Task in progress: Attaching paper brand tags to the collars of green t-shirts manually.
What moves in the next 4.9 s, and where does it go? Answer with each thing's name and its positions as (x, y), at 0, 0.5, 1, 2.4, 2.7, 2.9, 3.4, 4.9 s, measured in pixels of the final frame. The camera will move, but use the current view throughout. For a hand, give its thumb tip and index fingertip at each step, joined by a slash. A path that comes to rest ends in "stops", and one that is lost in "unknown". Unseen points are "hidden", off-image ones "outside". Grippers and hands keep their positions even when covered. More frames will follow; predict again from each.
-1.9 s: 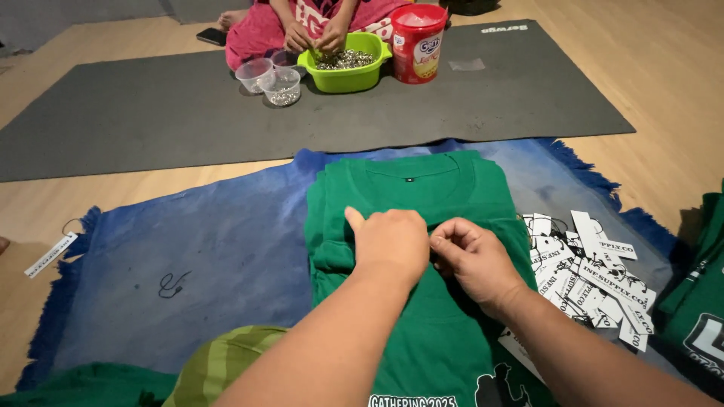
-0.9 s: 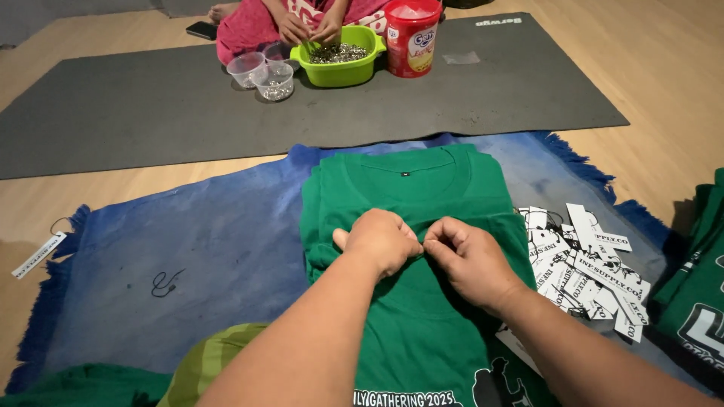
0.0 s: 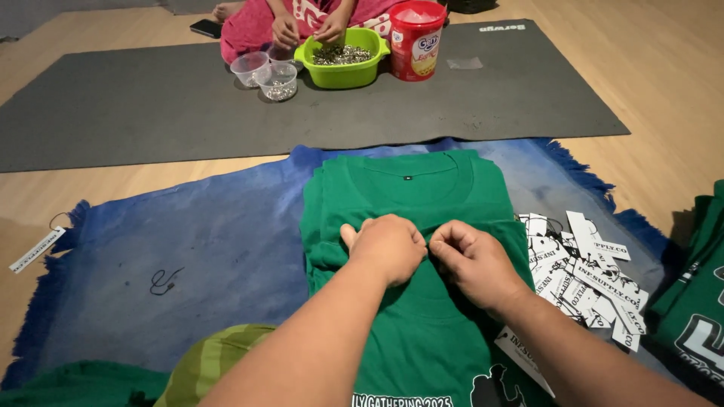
white paper brand tag with string: (519, 355) (520, 355) (517, 354) (515, 352) (507, 348) (507, 348) (512, 350) hidden
left hand: (414, 243)/(417, 257) (414, 245)/(418, 254) (416, 249)/(417, 256) (407, 233)/(409, 240) (396, 231)/(402, 235) (402, 233)/(404, 236) (419, 237)/(408, 250) (409, 239)/(410, 253)
right hand: (436, 249)/(431, 253) (435, 249)/(432, 253) (433, 250)/(430, 254) (434, 247)/(432, 250) (429, 247)/(427, 251) (428, 248)/(426, 252) (435, 250)/(432, 255) (422, 256)/(425, 255)

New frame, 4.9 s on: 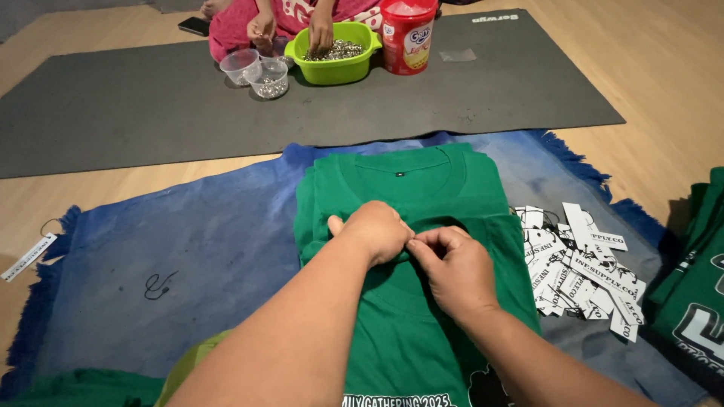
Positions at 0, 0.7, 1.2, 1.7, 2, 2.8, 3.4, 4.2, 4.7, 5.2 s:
left hand: (399, 233)/(401, 247) (404, 240)/(403, 246) (405, 238)/(404, 243) (404, 243)/(405, 240) (405, 244)/(403, 244) (402, 239)/(403, 242) (403, 241)/(402, 250) (415, 240)/(401, 251) (401, 236)/(413, 245) (406, 235)/(413, 247)

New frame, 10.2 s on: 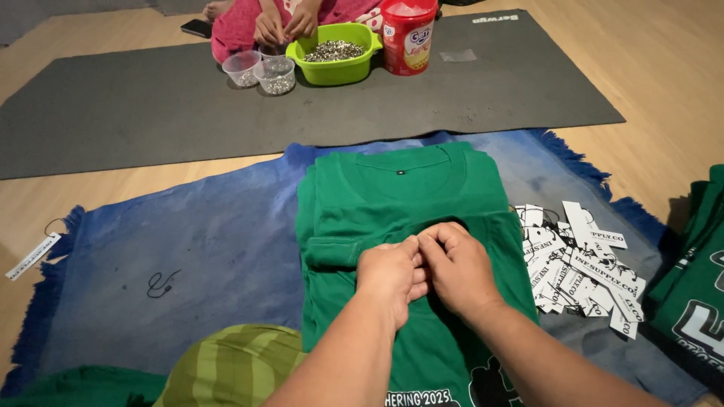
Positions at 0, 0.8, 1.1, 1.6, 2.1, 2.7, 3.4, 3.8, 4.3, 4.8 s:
green printed t-shirt: (423, 328) (428, 322) (427, 321) (426, 323) (421, 319) (423, 311) (437, 319) stops
white paper brand tag with string: hidden hidden hidden hidden hidden (450, 264) (440, 242) (462, 265) (450, 237) (439, 236)
left hand: (414, 235)/(418, 246) (406, 232)/(419, 245) (412, 234)/(415, 241) (400, 231)/(415, 242) (339, 225)/(347, 224) (382, 271)/(372, 264) (422, 302)/(418, 308) (422, 295)/(418, 298) (403, 288)/(401, 289) (416, 276)/(418, 278)
right hand: (424, 240)/(418, 250) (421, 237)/(416, 242) (420, 240)/(415, 243) (415, 244)/(410, 242) (424, 240)/(420, 237) (444, 259)/(460, 263) (449, 225)/(424, 245) (459, 246)/(451, 257) (447, 234)/(442, 234) (432, 258)/(429, 256)

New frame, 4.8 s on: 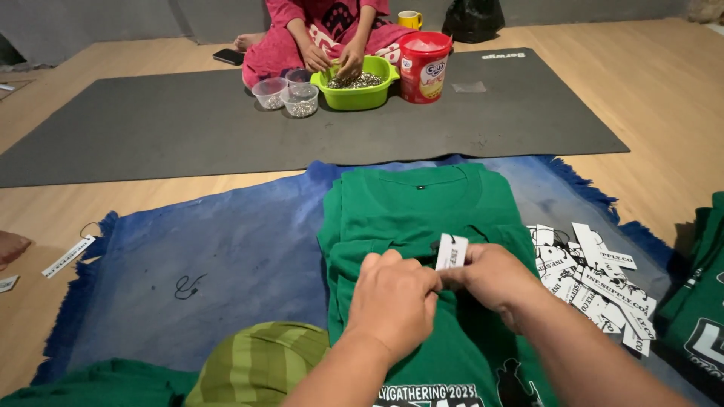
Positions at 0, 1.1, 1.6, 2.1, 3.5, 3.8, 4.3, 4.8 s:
green printed t-shirt: (447, 337) (439, 341) (438, 337) (434, 340) (309, 313) (242, 320) (177, 308) (197, 305)
white paper brand tag with string: (451, 256) (446, 285) (446, 282) (440, 285) (278, 244) (218, 247) (170, 257) (170, 257)
left hand: (429, 292)/(431, 295) (362, 245)/(358, 239) (362, 235)/(347, 230) (344, 273)/(335, 247) (215, 274)/(213, 272) (141, 268)/(136, 267) (158, 309)/(125, 282) (225, 365)/(237, 356)
right hand: (444, 276)/(441, 274) (498, 253)/(491, 239) (503, 246)/(499, 235) (502, 265)/(499, 251) (315, 240)/(303, 215) (257, 241)/(248, 219) (233, 297)/(240, 262) (325, 282)/(315, 259)

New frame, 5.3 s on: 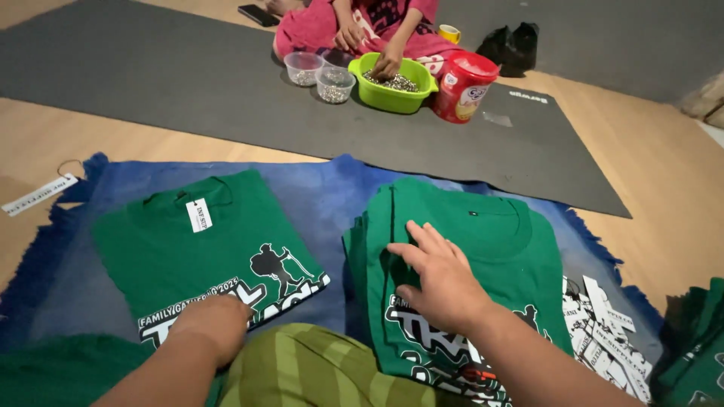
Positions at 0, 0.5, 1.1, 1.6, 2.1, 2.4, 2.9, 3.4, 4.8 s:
white paper brand tag with string: hidden hidden hidden (521, 284) (522, 286) (530, 290) (541, 275) (513, 244) (456, 274)
left hand: (229, 328)/(236, 327) (330, 284)/(329, 262) (445, 391)/(436, 298) (446, 395)/(443, 300) (450, 389)/(441, 299) (442, 381)/(458, 314) (444, 368)/(458, 324) (442, 348)/(450, 308) (431, 316)/(428, 312)
right hand: (407, 294)/(395, 248) (471, 282)/(492, 257) (506, 308)/(512, 290) (519, 300)/(512, 308) (531, 299)/(530, 304) (550, 306)/(545, 312) (555, 277)/(546, 270) (544, 262)/(533, 258) (473, 296)/(463, 297)

